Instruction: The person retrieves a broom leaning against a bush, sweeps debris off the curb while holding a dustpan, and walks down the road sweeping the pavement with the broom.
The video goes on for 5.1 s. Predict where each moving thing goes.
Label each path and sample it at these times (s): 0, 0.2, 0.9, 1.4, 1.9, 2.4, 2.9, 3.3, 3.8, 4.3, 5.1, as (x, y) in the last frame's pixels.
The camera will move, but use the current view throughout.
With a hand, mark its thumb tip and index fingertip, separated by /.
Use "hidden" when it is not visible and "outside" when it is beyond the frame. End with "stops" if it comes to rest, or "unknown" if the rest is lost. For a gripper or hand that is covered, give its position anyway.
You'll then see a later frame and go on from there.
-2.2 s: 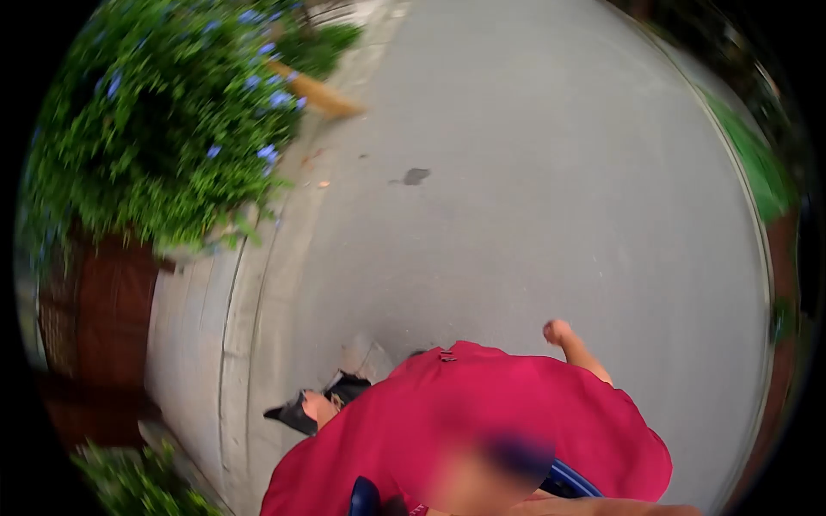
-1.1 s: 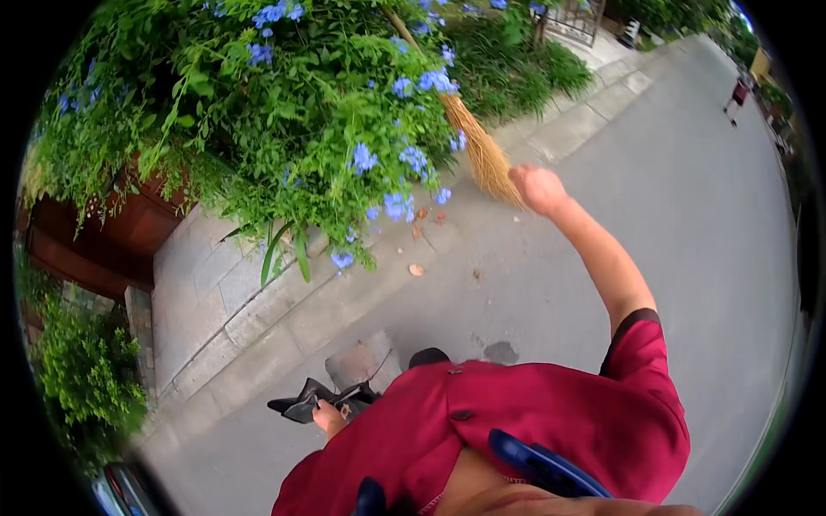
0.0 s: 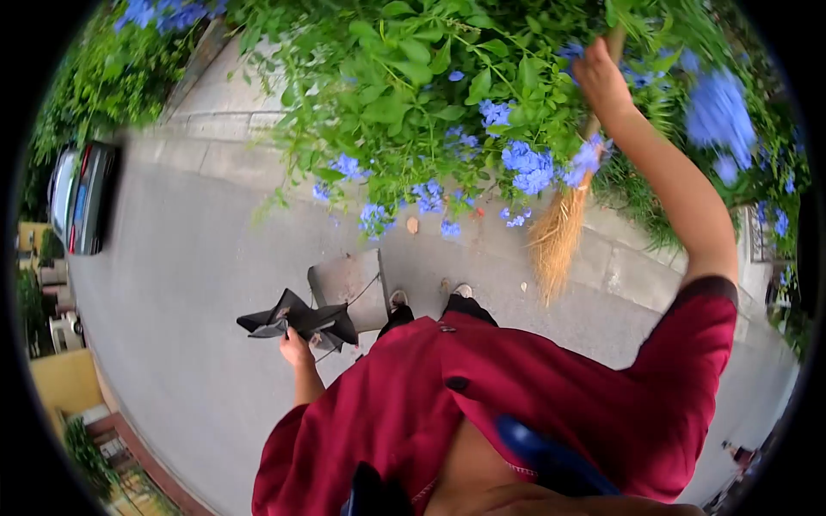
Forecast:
straw broom with bamboo handle: (577, 181) (596, 175) (559, 400) (496, 377) (512, 365) (496, 387) (403, 368) (384, 422) (336, 393) (429, 453) (345, 392)
metal dustpan with black bag on handle: (338, 299) (338, 309) (327, 316) (328, 340) (313, 262) (335, 221) (348, 205) (339, 214) (339, 228) (339, 226) (343, 218)
left hand: (290, 327)/(293, 332) (292, 325)/(294, 330) (295, 325)/(297, 326) (272, 320)/(270, 318) (291, 253)/(286, 249) (318, 200)/(313, 190) (353, 184)/(352, 173) (327, 200)/(326, 190) (331, 218)/(330, 207) (326, 194)/(317, 186) (345, 197)/(344, 182)
right hand: (599, 90)/(584, 65) (605, 134)/(599, 108) (502, 493)/(505, 498) (434, 487)/(454, 478) (471, 428)/(485, 415) (424, 464)/(443, 453) (359, 418)/(377, 399) (305, 487)/(323, 478) (276, 447)/(297, 443) (340, 497)/(357, 499) (300, 462)/(318, 455)

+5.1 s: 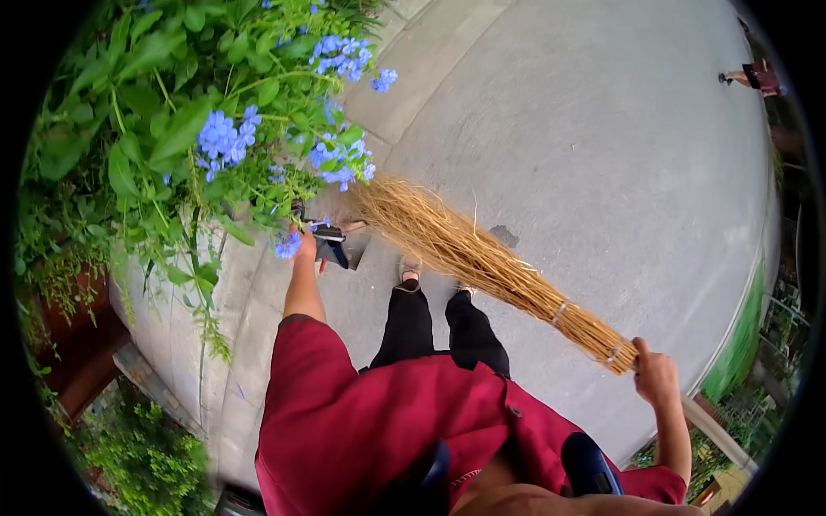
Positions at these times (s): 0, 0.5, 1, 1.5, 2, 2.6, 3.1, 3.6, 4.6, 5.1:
straw broom with bamboo handle: (542, 299) (596, 71) (563, 241) (651, 288) (554, 324) (660, 195) (537, 234) (580, 254) (451, 321) (497, 259)
metal dustpan with black bag on handle: (336, 235) (352, 209) (353, 224) (353, 217) (351, 220) (354, 213) (344, 221) (315, 266) (265, 306) (276, 327)
left hand: (309, 225)/(293, 223) (310, 227)/(297, 228) (315, 216)/(307, 220) (319, 235)/(301, 233) (323, 234)/(307, 230) (322, 225)/(307, 225) (318, 223)/(300, 224) (302, 283)/(294, 288) (250, 307)/(244, 308) (264, 347)/(261, 349)
right hand: (642, 370)/(640, 343) (636, 110)/(635, 105) (650, 271)/(639, 248) (664, 372)/(669, 360) (593, 416)/(598, 399) (680, 271)/(681, 263) (621, 298)/(619, 278) (677, 344)/(678, 320) (575, 382)/(566, 360) (597, 376)/(603, 357)

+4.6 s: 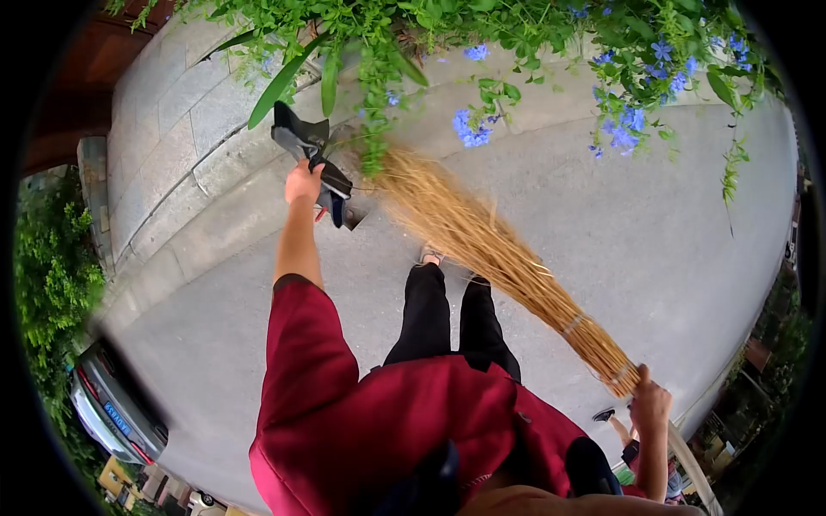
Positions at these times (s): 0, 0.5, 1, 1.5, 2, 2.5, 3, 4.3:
straw broom with bamboo handle: (555, 307) (608, 279) (554, 368) (578, 364) (657, 338) (709, 315) (756, 271) (761, 195)
metal dustpan with black bag on handle: (336, 178) (335, 208) (337, 222) (407, 249) (555, 250) (673, 213) (706, 191) (735, 152)
left hand: (319, 165)/(306, 163) (304, 220)/(293, 221) (325, 237)/(314, 238) (366, 245)/(348, 242) (543, 211)/(518, 204) (685, 186)/(675, 176) (714, 171)/(705, 166) (739, 142)/(734, 141)
right hand: (642, 393)/(644, 373) (638, 401)/(645, 388) (626, 446)/(631, 428) (558, 467)/(566, 456) (613, 399)/(610, 395) (683, 354)/(681, 354) (746, 295)/(745, 296) (758, 209)/(757, 209)

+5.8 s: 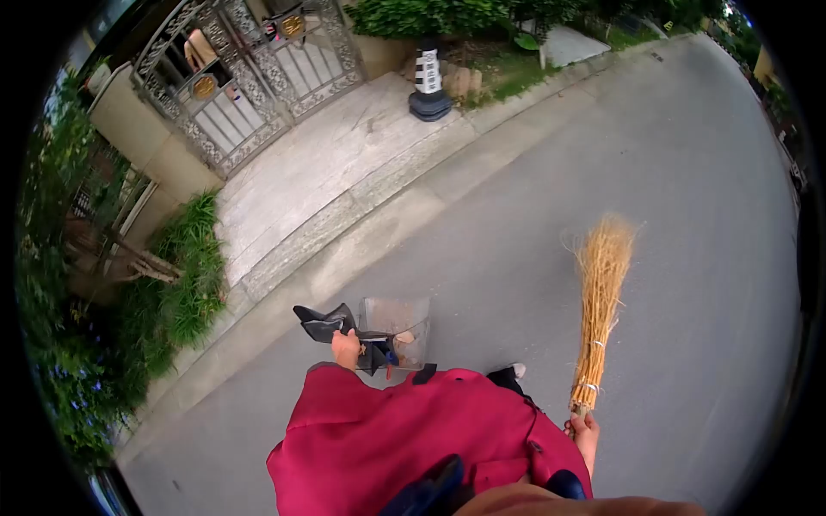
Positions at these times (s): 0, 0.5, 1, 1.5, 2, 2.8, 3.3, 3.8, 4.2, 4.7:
straw broom with bamboo handle: (596, 329) (642, 208) (662, 181) (699, 125) (660, 108) (657, 77) (646, 71) (657, 68) (693, 94) (732, 122)
metal dustpan with black bag on handle: (385, 335) (498, 267) (557, 213) (598, 177) (623, 171) (612, 133) (590, 114) (589, 98) (599, 111) (599, 111)
left hand: (352, 331)/(342, 333) (479, 242)/(463, 249) (552, 179)/(537, 184) (606, 144)/(596, 149) (626, 136)/(620, 141) (620, 106)/(617, 110) (595, 90)/(590, 93) (596, 81)/(590, 80) (681, 90)/(682, 88) (716, 104)/(715, 102)
right hand: (575, 415)/(574, 412) (668, 266)/(667, 263) (689, 206)/(683, 203) (712, 144)/(713, 140) (687, 124)/(681, 124) (682, 92)/(678, 90) (665, 77)/(663, 78) (671, 73)/(671, 77) (703, 97)/(701, 101) (734, 91)/(733, 90)

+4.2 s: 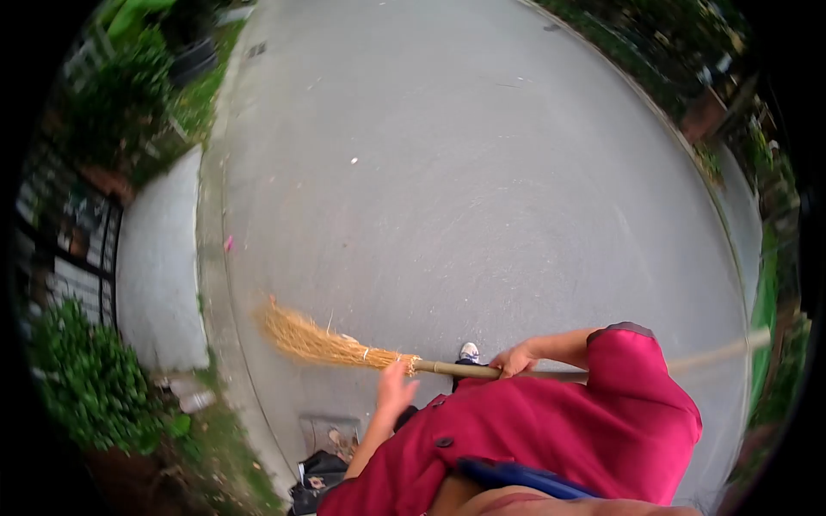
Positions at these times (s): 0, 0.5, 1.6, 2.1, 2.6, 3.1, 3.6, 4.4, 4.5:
straw broom with bamboo handle: (432, 366) (524, 227) (574, 67) (602, 43) (571, 35) (609, 43) (560, 21) (552, 20) (553, 27)
left hand: (404, 385)/(394, 366) (467, 249)/(463, 246) (562, 83)/(561, 83) (601, 62)/(602, 61) (547, 46)/(547, 46) (608, 58)/(609, 58) (560, 35)/(561, 34) (545, 50)/(543, 48) (546, 68)/(544, 67)
right hand: (481, 387)/(477, 383) (557, 237)/(547, 229) (683, 91)/(680, 95) (667, 42)/(664, 44) (632, 46)/(630, 48) (625, 9)/(623, 13) (623, 18)/(623, 20) outside outside

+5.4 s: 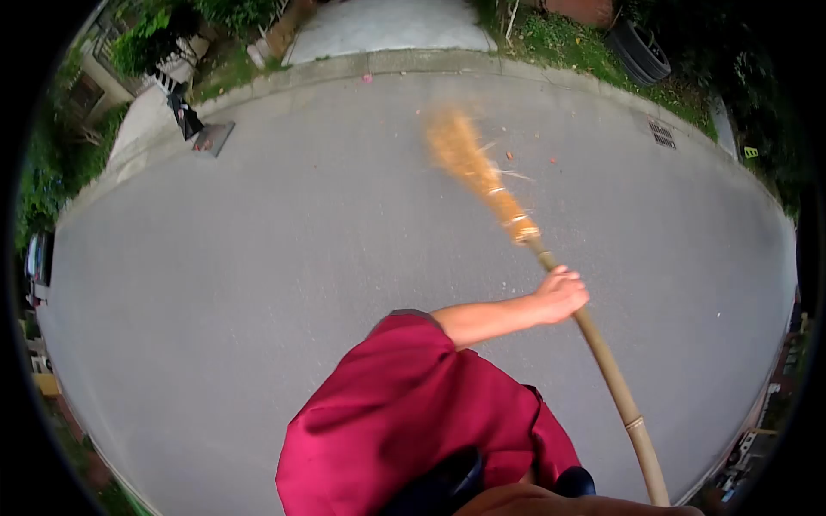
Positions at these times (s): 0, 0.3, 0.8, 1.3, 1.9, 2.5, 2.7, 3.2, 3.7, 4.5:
straw broom with bamboo handle: (408, 322) (418, 238) (426, 125) (414, 71) (375, 49) (389, 40) (340, 23) outside outside outside

